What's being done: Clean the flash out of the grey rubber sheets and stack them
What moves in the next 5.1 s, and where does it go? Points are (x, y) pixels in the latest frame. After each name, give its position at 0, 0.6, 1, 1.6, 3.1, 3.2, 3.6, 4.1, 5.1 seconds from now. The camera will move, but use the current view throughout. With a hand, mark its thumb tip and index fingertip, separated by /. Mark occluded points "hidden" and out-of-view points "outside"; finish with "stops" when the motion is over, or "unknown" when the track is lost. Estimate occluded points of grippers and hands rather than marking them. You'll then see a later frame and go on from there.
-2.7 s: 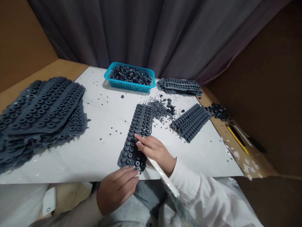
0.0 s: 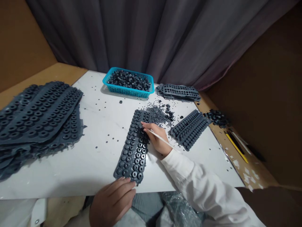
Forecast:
white tweezers-like pick tool: (163, 140) (160, 142) (161, 140) (159, 147) (160, 129) (161, 126) (161, 116) (156, 118) (156, 119)
right hand: (146, 130)/(142, 129) (140, 139)/(138, 138) (145, 130)/(141, 129) (141, 134)/(138, 133) (143, 122)/(139, 122) (146, 117)/(143, 116) (145, 113)/(144, 113) stops

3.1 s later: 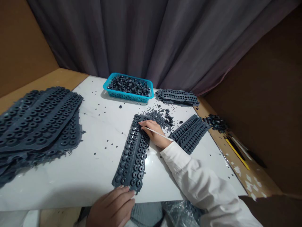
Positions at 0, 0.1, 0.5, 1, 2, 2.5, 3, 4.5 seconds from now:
white tweezers-like pick tool: (159, 134) (160, 131) (161, 121) (156, 123) (155, 124) (164, 132) (162, 138) (157, 179)
right hand: (142, 127)/(139, 127) (146, 122)/(142, 121) (145, 118)/(143, 118) (143, 117)/(141, 117) (143, 117)/(141, 117) (146, 127)/(144, 125) (145, 131)/(143, 129) (130, 175)/(126, 173)

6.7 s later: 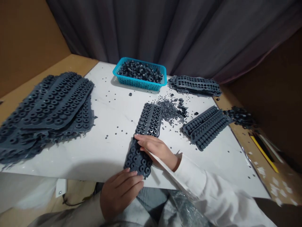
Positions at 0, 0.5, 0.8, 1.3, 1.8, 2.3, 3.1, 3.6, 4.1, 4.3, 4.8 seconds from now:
white tweezers-like pick tool: (168, 170) (166, 173) (164, 177) (166, 154) (165, 168) (170, 156) (169, 168) (166, 151) (165, 150) (166, 154) (166, 135)
right hand: (141, 149)/(135, 145) (141, 148)/(136, 144) (142, 149)/(137, 143) (142, 149)/(138, 146) (139, 155)/(136, 152) (149, 138)/(143, 134) (146, 141)/(141, 138) (142, 144)/(139, 141) (143, 143)/(139, 141) (146, 135)/(140, 131) (147, 130)/(143, 129)

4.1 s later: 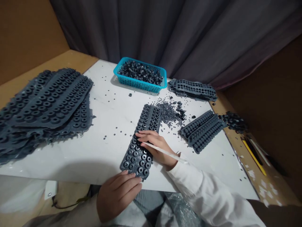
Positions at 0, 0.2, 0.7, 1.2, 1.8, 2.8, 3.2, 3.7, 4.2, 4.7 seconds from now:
white tweezers-like pick tool: (164, 152) (165, 157) (166, 137) (167, 136) (169, 125) (164, 116) (172, 108) (201, 120) (207, 127) (200, 128)
grey rubber sheet with rings: (143, 138) (143, 139) (143, 139) (143, 140) (143, 140) (143, 141) (144, 140) (146, 137) (150, 106) (182, 81)
left hand: (137, 187)/(141, 186) (137, 188)/(142, 186) (138, 187)/(143, 186) (138, 186)/(143, 186) (138, 186)/(143, 185) (138, 186)/(144, 185) (138, 188)/(144, 187) (134, 173)/(143, 168) (178, 102)/(189, 103) (289, 4)/(267, 3)
right hand: (142, 145)/(138, 143) (146, 137)/(139, 133) (147, 132)/(143, 130) (150, 120)/(145, 121) (147, 123)/(145, 123) (149, 112)/(146, 111) (158, 100)/(155, 100) (179, 113)/(177, 113) (188, 114)/(184, 112) (193, 116)/(189, 118)

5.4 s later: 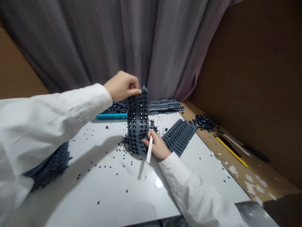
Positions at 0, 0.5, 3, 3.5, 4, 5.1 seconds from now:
white tweezers-like pick tool: (150, 149) (150, 149) (170, 161) (170, 163) (198, 106) outside
grey rubber sheet with rings: (138, 121) (134, 127) (30, 151) stops
grey rubber sheet with round bumps: (182, 139) (182, 139) (181, 138) (180, 138) (193, 117) (265, 104)
grey rubber sheet with round bumps: (173, 130) (173, 130) (173, 130) (173, 130) (173, 130) (176, 117)
left hand: (142, 93)/(136, 93) (140, 97)/(133, 98) (9, 181)/(9, 162) unknown
right hand: (143, 141)/(150, 140) (144, 140)/(150, 140) (165, 153)/(166, 149) (168, 152)/(169, 153) (200, 98)/(197, 98) outside

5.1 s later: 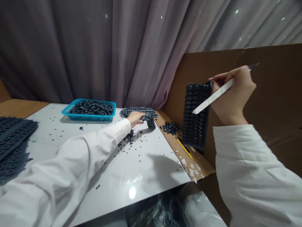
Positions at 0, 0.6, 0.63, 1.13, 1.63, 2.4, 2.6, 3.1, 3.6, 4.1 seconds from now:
white tweezers-like pick tool: (220, 92) (220, 105) (221, 106) (230, 106) (173, 96) (110, 174) (111, 168) (113, 146) (101, 179) (111, 188)
grey rubber sheet with round bumps: (196, 115) (192, 122) (195, 123) (190, 122) (159, 125) (102, 142) (106, 138) (107, 119) (82, 156) (85, 155)
grey rubber sheet with round bumps: (149, 121) (149, 112) (148, 111) (157, 140) stops
left hand: (147, 110)/(146, 110) (158, 92)/(157, 89) (159, 92)/(158, 89) (171, 157)/(172, 152) (139, 150)/(143, 152) (103, 136)/(109, 143) (102, 132)/(110, 134) (102, 111)/(104, 112) (75, 160)/(80, 149) outside/(93, 194)
right hand: (214, 83)/(223, 82) (211, 96)/(224, 97) (211, 96)/(225, 98) (219, 95)/(233, 97) (165, 89)/(172, 87) (111, 150)/(108, 157) (113, 148)/(111, 155) (114, 132)/(113, 135) (89, 179)/(87, 167) (91, 188)/(84, 183)

